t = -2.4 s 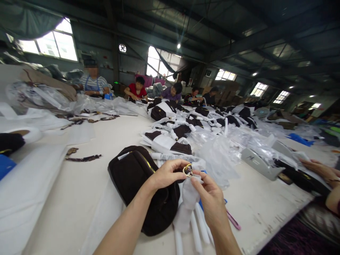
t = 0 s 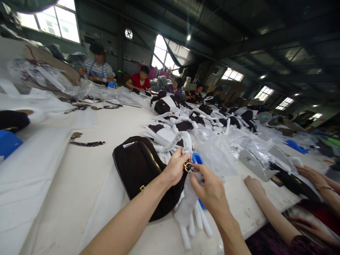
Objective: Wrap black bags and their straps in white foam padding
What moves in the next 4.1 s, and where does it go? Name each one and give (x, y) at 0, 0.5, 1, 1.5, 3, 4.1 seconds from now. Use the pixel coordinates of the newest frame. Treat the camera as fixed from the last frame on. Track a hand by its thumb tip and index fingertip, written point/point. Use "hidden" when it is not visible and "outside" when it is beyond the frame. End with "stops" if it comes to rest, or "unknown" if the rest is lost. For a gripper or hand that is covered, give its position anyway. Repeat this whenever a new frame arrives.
foam-wrapped strap with gold clasp: (187, 201) (197, 193) (199, 197) (193, 196) (191, 189) (195, 183)
left hand: (192, 154)/(189, 155) (192, 153)/(188, 155) (187, 172)/(181, 176) (184, 167)/(187, 166) (191, 164)/(187, 166) unknown
right hand: (193, 174)/(190, 167) (192, 173)/(189, 167) (192, 167)/(197, 175) (194, 164)/(197, 170) (195, 160)/(196, 167) (195, 176)/(190, 173)

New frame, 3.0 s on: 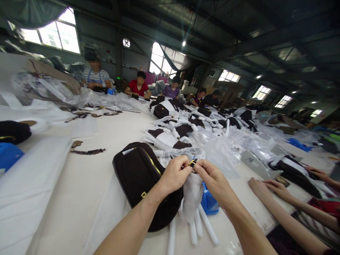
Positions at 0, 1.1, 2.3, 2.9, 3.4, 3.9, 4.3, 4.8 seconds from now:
black bag with gold logo: (146, 183) hidden (147, 185) (146, 187) (150, 192) (156, 201) (155, 199) (156, 195)
foam-wrapped strap with gold clasp: (192, 195) (197, 189) (198, 205) (193, 202) (196, 207) (200, 210) (197, 206) (194, 203)
right hand: (195, 165)/(197, 172) (196, 182)/(191, 178) (204, 160)/(198, 161) (190, 165)/(183, 159) (189, 168)/(182, 165) (186, 168)/(182, 170) (189, 168)/(181, 164) (189, 163)/(181, 166)

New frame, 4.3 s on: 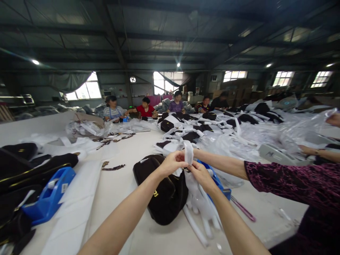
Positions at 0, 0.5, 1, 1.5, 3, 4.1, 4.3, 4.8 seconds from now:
black bag with gold logo: (160, 188) (162, 187) (167, 186) (165, 184) (157, 183) (155, 186) stops
foam-wrapped strap with gold clasp: (197, 193) (196, 194) (198, 193) (195, 191) (194, 191) (184, 189) (185, 186) (184, 193)
small white foam strip: hidden hidden hidden hidden hidden (198, 172) (202, 164) (183, 162)
left hand: (190, 165)/(189, 159) (189, 159)/(186, 161) (184, 161)/(185, 162) (190, 158)/(192, 159) (186, 166)/(191, 164) (184, 179)/(184, 170) (179, 179)/(183, 170) (179, 178)/(182, 167)
right hand: (185, 163)/(181, 163) (186, 161)/(182, 165) (186, 161)/(183, 167) (181, 158)/(179, 167) (178, 154)/(174, 157) (202, 169)/(200, 170) (203, 163)/(200, 162) (181, 164)/(183, 162)

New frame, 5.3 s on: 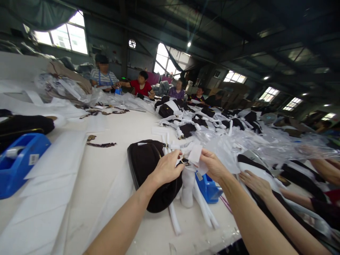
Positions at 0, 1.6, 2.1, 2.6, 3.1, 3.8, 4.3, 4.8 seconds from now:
foam-wrapped strap with gold clasp: (188, 186) (184, 190) (182, 191) (182, 194) (185, 190) (185, 193) (185, 195) (187, 195)
small white foam strip: (195, 155) (192, 177) (206, 176) (197, 159) (200, 155) (192, 159) (190, 162) (194, 162)
left hand: (183, 167)/(185, 158) (188, 159)/(187, 162) (193, 174)/(191, 166) (193, 178)/(190, 165) (195, 175)/(171, 147) (194, 169)/(189, 161) (194, 171)/(191, 167) (198, 171)/(197, 167)
right hand: (194, 154)/(191, 151) (185, 178)/(182, 171) (203, 179)/(199, 166) (191, 169)/(190, 165) (193, 160)/(192, 154) (202, 166)/(200, 160) (200, 162)/(198, 158) (197, 164)/(194, 164)

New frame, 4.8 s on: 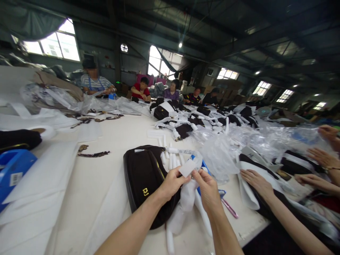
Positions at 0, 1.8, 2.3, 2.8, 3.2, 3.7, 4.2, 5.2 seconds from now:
foam-wrapped strap with gold clasp: (184, 205) (186, 178) (181, 204) (184, 207) (186, 206) (185, 206) (182, 211) (181, 213)
small white foam strip: (189, 167) (178, 168) (179, 167) (182, 170) (185, 167) (184, 167) (186, 174) (185, 179)
left hand: (193, 177)/(193, 173) (186, 172)/(186, 166) (185, 173)/(187, 167) (185, 176)/(191, 171) (191, 180)/(191, 169) (190, 180)/(188, 166) (189, 175)/(187, 174) (187, 181)/(185, 176)

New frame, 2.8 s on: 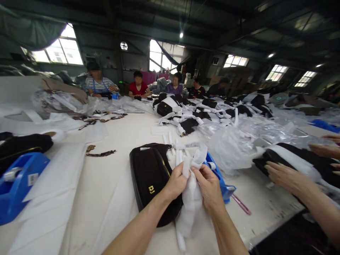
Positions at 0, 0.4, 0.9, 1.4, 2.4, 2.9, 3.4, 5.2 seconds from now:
foam-wrapped strap with gold clasp: (190, 205) (192, 204) (191, 204) (188, 209) (187, 211) (185, 211) (181, 211) (193, 203)
small white foam strip: (187, 167) (189, 164) (188, 164) (191, 171) (191, 177) (190, 177) (187, 171) (192, 171)
left hand: (190, 173)/(196, 167) (196, 177)/(197, 166) (195, 177)/(193, 163) (194, 172)/(193, 171) (192, 179)/(190, 173) (192, 181)/(193, 178) (192, 173)/(192, 172) (187, 170)/(196, 168)
right hand: (192, 168)/(191, 167) (196, 167)/(192, 163) (197, 173)/(192, 164) (192, 170)/(191, 164) (188, 175)/(190, 171) (186, 174)/(186, 166) (201, 168)/(187, 164) unknown

